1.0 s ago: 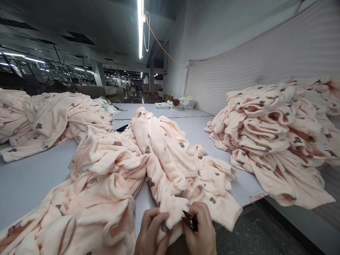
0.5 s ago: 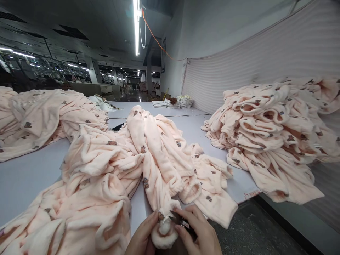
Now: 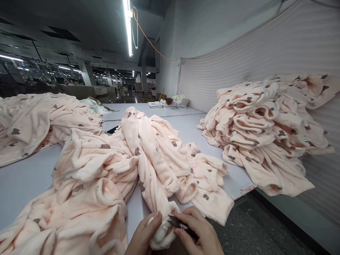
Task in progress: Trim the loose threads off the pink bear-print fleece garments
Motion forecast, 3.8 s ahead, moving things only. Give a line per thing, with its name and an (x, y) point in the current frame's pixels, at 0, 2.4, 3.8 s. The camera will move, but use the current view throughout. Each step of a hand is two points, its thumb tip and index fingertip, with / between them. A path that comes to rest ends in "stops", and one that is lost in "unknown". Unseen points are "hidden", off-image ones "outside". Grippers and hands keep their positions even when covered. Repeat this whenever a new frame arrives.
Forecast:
black thread snips: (180, 225) (186, 181) (178, 179)
left hand: (162, 213)/(172, 214) (163, 198)/(160, 191) (160, 189)/(164, 196)
right hand: (179, 230)/(172, 215) (180, 181)/(178, 184) (177, 181)/(176, 182)

